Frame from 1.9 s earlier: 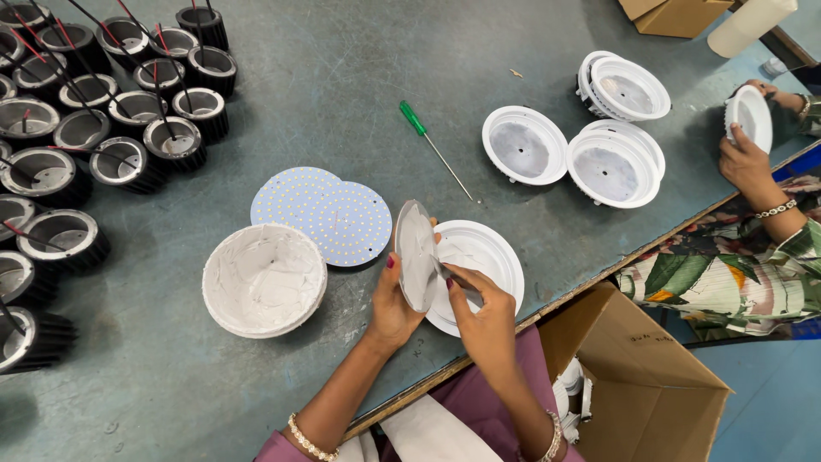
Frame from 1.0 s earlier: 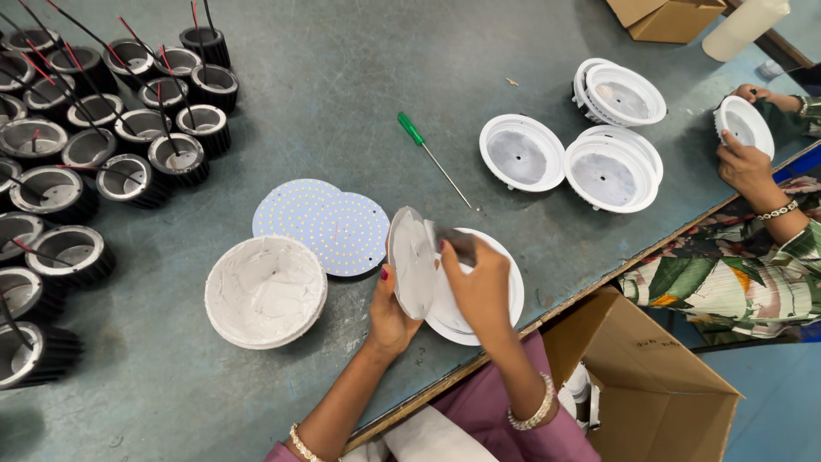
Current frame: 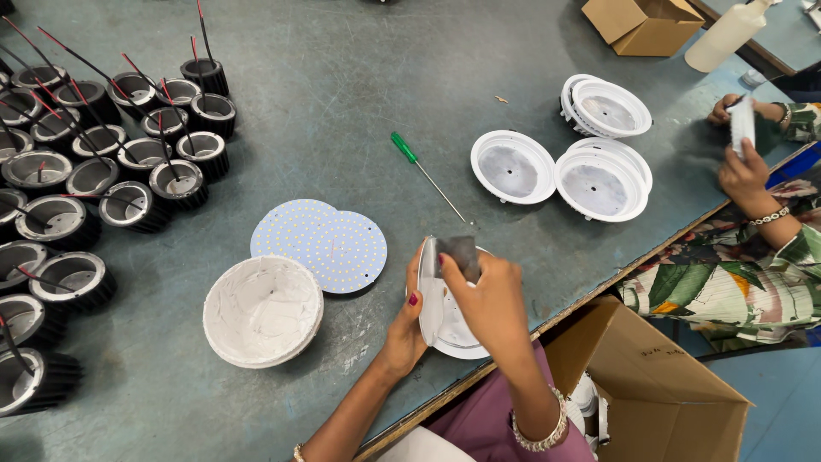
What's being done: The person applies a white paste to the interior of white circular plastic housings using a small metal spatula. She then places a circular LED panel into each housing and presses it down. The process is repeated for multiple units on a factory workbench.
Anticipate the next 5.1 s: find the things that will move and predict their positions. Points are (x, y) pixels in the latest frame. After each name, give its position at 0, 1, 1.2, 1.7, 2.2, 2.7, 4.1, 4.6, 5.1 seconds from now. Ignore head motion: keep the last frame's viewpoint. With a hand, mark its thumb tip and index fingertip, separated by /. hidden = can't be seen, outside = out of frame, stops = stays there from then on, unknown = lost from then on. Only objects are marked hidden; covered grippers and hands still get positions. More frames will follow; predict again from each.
small metal spatula: (457, 255) (457, 335) (458, 299) (535, 286) (548, 253) (548, 251) (547, 251) (558, 255) (565, 260)
round LED panel: (430, 290) (417, 282) (414, 278) (386, 276) (442, 307) (423, 301) outside stops
white circular plastic housing: (462, 304) (462, 304) (462, 304) (462, 304) (462, 304) (436, 299) outside stops
white circular plastic housing: (513, 167) (513, 167) (513, 167) (513, 167) (513, 167) (513, 167) (486, 186) (446, 286) (448, 308)
left hand: (414, 294)/(426, 248) (368, 259)/(437, 251) (360, 258)/(434, 247) (347, 267)/(414, 246) (486, 337)/(481, 283) (402, 310)/(389, 286) (467, 159)/(470, 146) (433, 244)/(436, 240) (342, 387)/(297, 380)
right hand: (444, 259)/(454, 267) (473, 344)/(442, 320) (477, 323)/(451, 290) (546, 304)/(538, 281) (549, 257)/(545, 242) (550, 254)/(543, 240) (548, 255)/(545, 244) (558, 259)/(562, 250) (561, 259)/(564, 248)

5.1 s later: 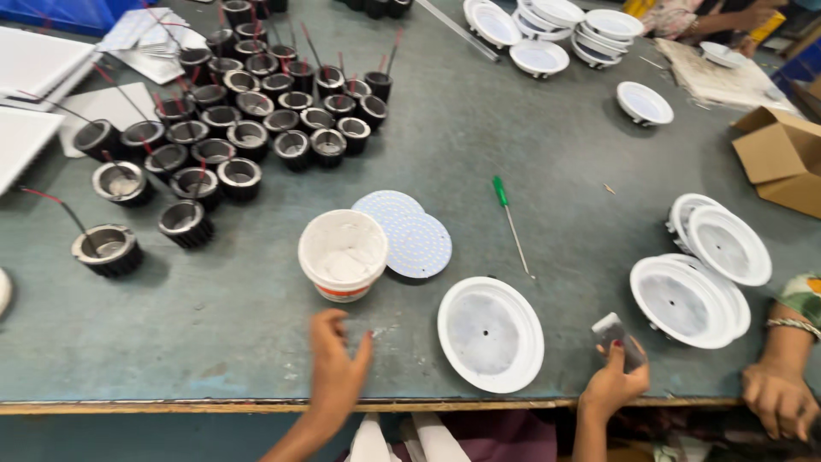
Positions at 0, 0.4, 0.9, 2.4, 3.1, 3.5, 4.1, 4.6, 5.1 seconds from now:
small metal spatula: (617, 341) (423, 219) hidden (398, 219) (515, 310) (510, 310) (506, 330) (537, 302) (513, 288)
white circular plastic housing: (490, 334) (490, 334) (490, 334) (490, 334) (490, 315) (493, 326) (496, 321) (498, 313) (497, 314)
tub of white paste: (343, 253) (346, 242) (359, 262) (347, 243) (349, 235) stops
left hand: (373, 332)/(344, 307) (355, 285)/(324, 220) (355, 295)/(332, 229) (351, 287)/(322, 221) (457, 277)/(463, 282) (489, 269)/(502, 286) (488, 277)/(506, 287) (496, 267)/(505, 269) (498, 269)/(507, 270)
right hand: (614, 338)/(621, 330) (438, 225)/(427, 209) (373, 270)/(351, 267) (407, 218)/(406, 208) (525, 323)/(519, 303) (514, 341)/(511, 311) (515, 361)/(504, 330) (541, 302)/(540, 303) (504, 289)/(506, 273)

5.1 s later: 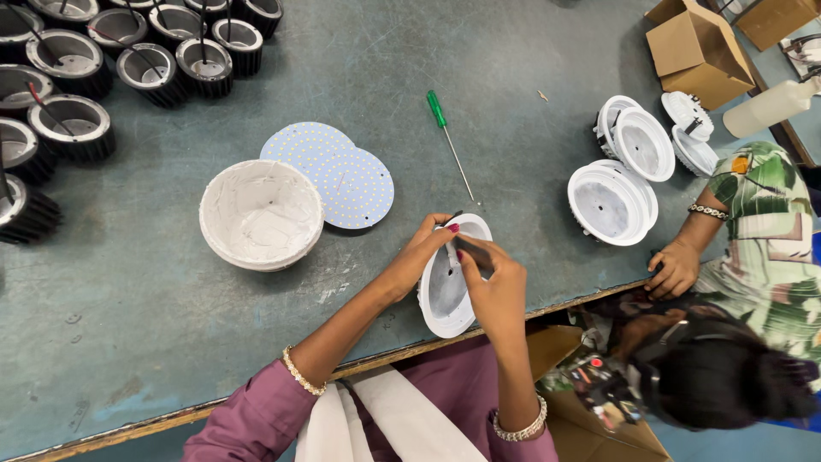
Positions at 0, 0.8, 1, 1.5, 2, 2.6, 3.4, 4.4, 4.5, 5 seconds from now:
small metal spatula: (472, 252) (478, 292) (477, 282) (462, 315) (479, 283) (482, 268) (476, 252) (470, 290) (469, 294) (465, 322)
right hand: (462, 254)/(462, 234) (496, 305)/(475, 286) (487, 295)/(474, 271) (454, 315)/(455, 294) (478, 284)/(474, 264) (475, 270)/(477, 256) (463, 250)/(476, 253) (479, 331)/(452, 312) (485, 309)/(463, 289) (466, 323)/(452, 304)

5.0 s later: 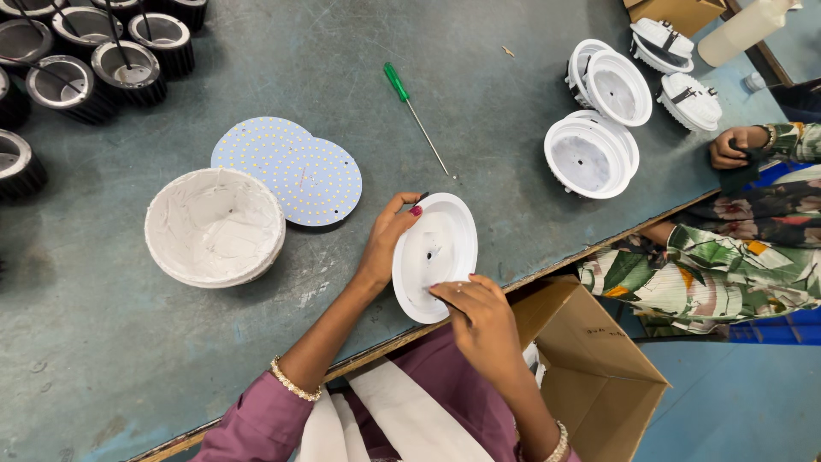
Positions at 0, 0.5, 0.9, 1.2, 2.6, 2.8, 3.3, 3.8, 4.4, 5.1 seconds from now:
small metal spatula: (449, 302) (462, 271) (472, 286) (456, 296) (479, 271) (501, 287) (554, 305) (599, 317) (606, 315) (520, 283)
white circular plastic housing: (434, 258) (437, 257) (438, 256) (439, 254) (441, 252) (448, 253) (466, 286) stops
round LED panel: (317, 181) (317, 181) (317, 181) (317, 181) (317, 181) (317, 181) (307, 186) (437, 198) (447, 291) (414, 288)
left hand: (414, 211)/(425, 205) (415, 210)/(425, 203) (416, 211)/(427, 203) (415, 213)/(427, 203) (411, 209)/(421, 200) (409, 201)/(419, 204) (344, 202)/(315, 160) (428, 209)/(420, 199) (395, 256)/(459, 247) (435, 346)/(393, 232)
right hand: (451, 302)/(434, 285) (460, 277)/(445, 261) (462, 285)/(455, 263) (438, 300)/(443, 262) (465, 282)/(452, 256) (473, 286)/(463, 264) (509, 266)/(506, 250) (535, 259)/(532, 239) (523, 243)/(517, 229) (485, 237)/(485, 238)

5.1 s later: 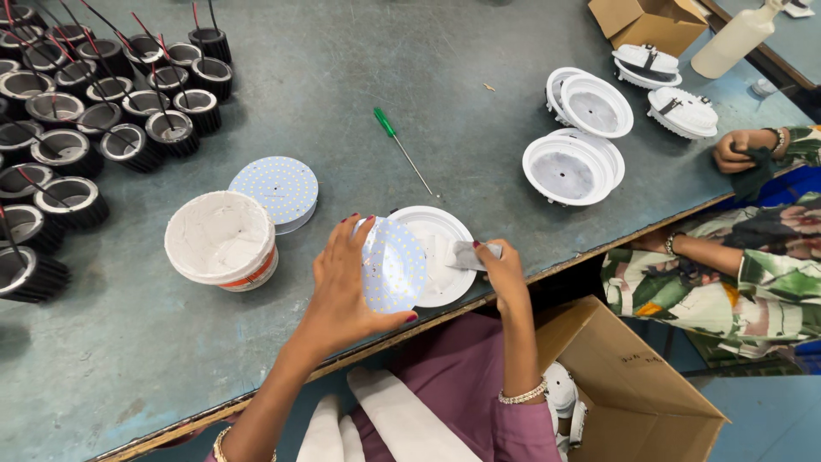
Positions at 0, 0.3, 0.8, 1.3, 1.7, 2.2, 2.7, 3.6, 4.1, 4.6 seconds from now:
round LED panel: (386, 266) (379, 269) (372, 272) (368, 279) (367, 285) (350, 285) (351, 289) (358, 269) (345, 231) (373, 200)
green-handled screwdriver: (403, 151) (403, 151) (416, 147) (417, 162) (383, 217) (393, 237) (376, 267) (431, 205) (476, 190) (463, 174)
left hand: (412, 321)/(368, 220) (403, 324)/(360, 224) (396, 326)/(349, 225) (397, 333)/(352, 233) (394, 337)/(349, 236) (388, 333)/(337, 240) (385, 334)/(340, 238) (391, 316)/(335, 228) (277, 211)/(375, 197) (315, 179)/(403, 175)
right hand: (477, 244)/(480, 247) (454, 172)/(462, 166) (408, 163)/(412, 170) (383, 218)/(388, 214) (369, 244)/(370, 233) (366, 274)/(362, 265) (363, 290)/(358, 281) (389, 236)/(383, 236) (497, 211)/(499, 208) (477, 216)/(481, 209)

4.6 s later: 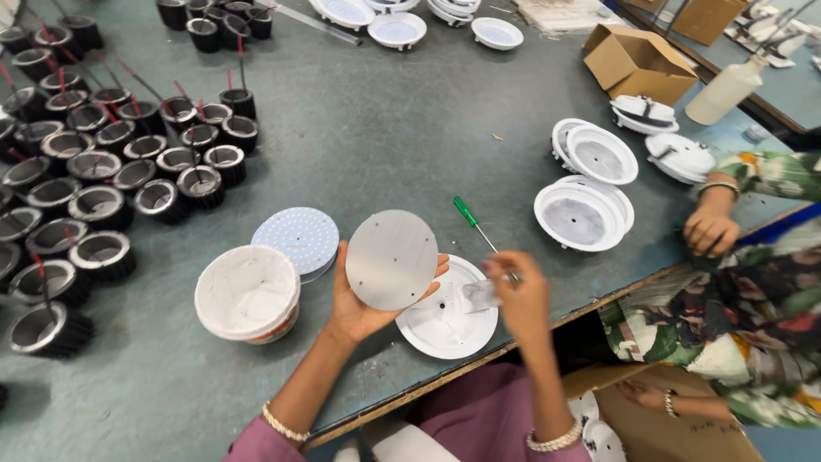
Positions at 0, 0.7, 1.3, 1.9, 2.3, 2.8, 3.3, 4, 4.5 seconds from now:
small metal spatula: (484, 294) (484, 294) (497, 272) (390, 255) (397, 276) (422, 281) (425, 279) (448, 243) (435, 269)
round LED panel: (391, 259) (372, 249) (381, 249) (388, 263) (390, 266) (393, 263) stops
left hand: (334, 238)/(419, 231) (321, 234)/(391, 222) (335, 239)/(399, 227) (346, 251)/(408, 243) (352, 254)/(408, 246) (347, 252)/(411, 241) (346, 250)/(406, 239) (379, 262)/(415, 243) (375, 264)/(406, 236)
right hand: (491, 268)/(494, 260) (477, 212)/(482, 210) (509, 274)/(508, 275) (402, 288)/(389, 254) (415, 301)/(401, 276) (420, 283)/(424, 275) (415, 282)/(427, 283) (443, 245)/(446, 236) (423, 266)/(423, 253)

